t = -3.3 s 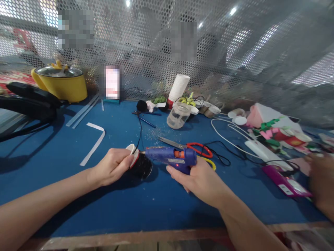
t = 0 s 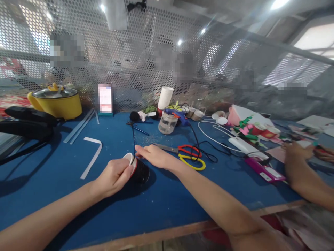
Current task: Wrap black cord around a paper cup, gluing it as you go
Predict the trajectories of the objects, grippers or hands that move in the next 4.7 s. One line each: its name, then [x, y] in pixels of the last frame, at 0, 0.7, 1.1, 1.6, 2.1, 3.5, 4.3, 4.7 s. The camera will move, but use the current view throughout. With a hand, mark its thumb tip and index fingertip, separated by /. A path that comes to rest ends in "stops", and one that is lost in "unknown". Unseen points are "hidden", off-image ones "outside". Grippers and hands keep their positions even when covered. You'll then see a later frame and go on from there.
paper cup wrapped in black cord: [138, 171] [138, 172] [142, 176] [144, 177] [144, 178] [134, 161] [137, 169] [139, 171]
black cord: [134, 143] [145, 151] [146, 153] [143, 154] [139, 148] [129, 140] stops
left hand: [131, 165]/[125, 178] [134, 155]/[132, 171] [136, 161]/[129, 178] [134, 168]/[125, 184] [133, 171]/[125, 187] [126, 148]/[129, 160] [131, 150]/[139, 164] [138, 158]/[136, 171]
right hand: [132, 149]/[138, 163] [150, 136]/[150, 141] [148, 138]/[150, 144] [142, 144]/[144, 151] [136, 153]/[139, 159] [156, 141]/[158, 149] [138, 184]/[135, 157] [152, 154]/[134, 159]

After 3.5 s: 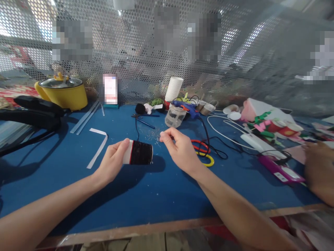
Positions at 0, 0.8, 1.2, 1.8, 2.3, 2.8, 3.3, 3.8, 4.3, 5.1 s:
paper cup wrapped in black cord: [139, 153] [141, 161] [144, 163] [141, 161] [139, 158] [137, 159] [136, 159] [135, 155] [137, 160] [138, 160]
blue hot glue gun: [186, 107] [186, 107] [186, 107] [185, 107] [186, 111] [165, 153] [162, 159] [161, 163] [164, 159] [165, 157]
left hand: [130, 139]/[134, 152] [136, 141]/[143, 156] [143, 151]/[141, 163] [137, 150]/[128, 164] [135, 148]/[126, 162] [133, 144]/[134, 158] [133, 144]/[132, 158] [133, 144]/[130, 157] [134, 145]/[132, 160] [135, 147]/[129, 162]
right hand: [162, 133]/[164, 141] [142, 176]/[140, 149] [158, 146]/[139, 150] [185, 105]/[187, 110] [178, 121]/[177, 121] [161, 163]/[163, 165] [160, 167]/[164, 169] [159, 171]/[161, 171] [161, 167]/[164, 170] [163, 166]/[166, 169]

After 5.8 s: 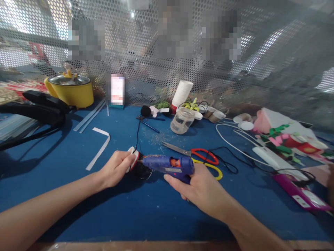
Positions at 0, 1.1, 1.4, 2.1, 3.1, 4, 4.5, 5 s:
blue hot glue gun: [171, 165] [172, 162] [172, 157] [172, 162] [176, 152] [201, 106] [193, 111] [197, 112]
left hand: [136, 154]/[127, 168] [137, 153]/[129, 169] [137, 155]/[129, 170] [136, 155]/[129, 170] [135, 154]/[128, 168] [134, 152]/[125, 166] [135, 151]/[125, 166] [138, 162]/[131, 175]
right hand: [166, 174]/[170, 178] [166, 172]/[170, 177] [167, 168]/[173, 176] [168, 170]/[176, 180] [172, 164]/[174, 170] [194, 108]/[191, 112] [193, 107]/[193, 114] [133, 141]/[131, 152]

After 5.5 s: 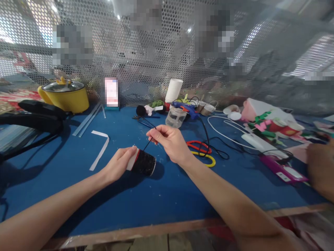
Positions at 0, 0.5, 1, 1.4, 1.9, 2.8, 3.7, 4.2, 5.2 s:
paper cup wrapped in black cord: [141, 162] [147, 166] [148, 168] [148, 168] [149, 168] [141, 156] [138, 153] [138, 152] [143, 163]
black cord: [148, 143] [147, 146] [145, 143] [144, 139] [142, 139] [139, 134] stops
left hand: [138, 146]/[137, 160] [141, 153]/[139, 169] [139, 158]/[131, 174] [137, 161]/[130, 176] [138, 162]/[131, 178] [134, 143]/[140, 150] [131, 142]/[134, 145] [130, 141]/[134, 144] [140, 150]/[139, 161]
right hand: [149, 130]/[148, 135] [146, 133]/[146, 140] [141, 141]/[143, 148] [139, 145]/[143, 152] [137, 147]/[143, 155] [149, 155]/[149, 147] [168, 136]/[167, 143] [158, 171]/[165, 179] [142, 178]/[142, 152]

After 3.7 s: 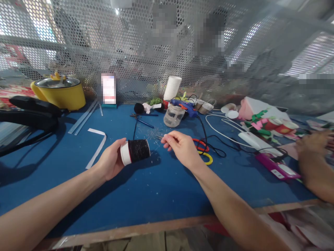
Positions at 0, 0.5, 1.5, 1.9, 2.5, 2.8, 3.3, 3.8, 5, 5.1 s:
paper cup wrapped in black cord: [135, 151] [135, 151] [140, 161] [138, 160] [138, 158] [137, 158] [134, 158] stops
blue hot glue gun: [184, 106] [184, 106] [184, 106] [184, 106] [183, 105] [188, 99] [169, 136] [161, 155] [159, 164] [159, 166]
left hand: [128, 140]/[131, 143] [127, 140]/[131, 142] [137, 148]/[136, 159] [134, 146]/[132, 161] [134, 148]/[127, 161] [133, 145]/[130, 159] [133, 142]/[133, 154] stops
right hand: [165, 134]/[164, 141] [155, 170]/[162, 177] [139, 176]/[139, 151] [158, 142]/[163, 152] [185, 101]/[188, 109] [184, 103]/[184, 107] [166, 153]/[162, 153] [160, 165]/[163, 169] [162, 172]/[162, 174] [162, 173]/[162, 175]

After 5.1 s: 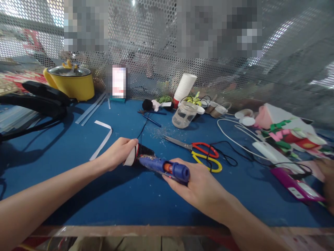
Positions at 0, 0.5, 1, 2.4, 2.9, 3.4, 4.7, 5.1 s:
paper cup wrapped in black cord: [138, 155] [139, 156] [140, 156] [143, 157] [143, 156] [145, 156] [152, 166] [154, 167]
blue hot glue gun: [167, 167] [169, 163] [172, 160] [196, 120] [195, 103] [201, 104] stops
black cord: [142, 129] [142, 129] [142, 129] [142, 129] [142, 129] [142, 129] [155, 144] [153, 143]
left hand: [138, 141]/[136, 152] [141, 140]/[134, 152] [142, 140]/[135, 155] [141, 141]/[135, 155] [140, 142]/[132, 156] [141, 144]/[132, 157] [150, 153]/[147, 160] [152, 156]/[150, 166]
right hand: [168, 174]/[168, 177] [168, 170]/[170, 172] [170, 169]/[176, 174] [190, 129]/[192, 131] [191, 102]/[193, 108] unknown

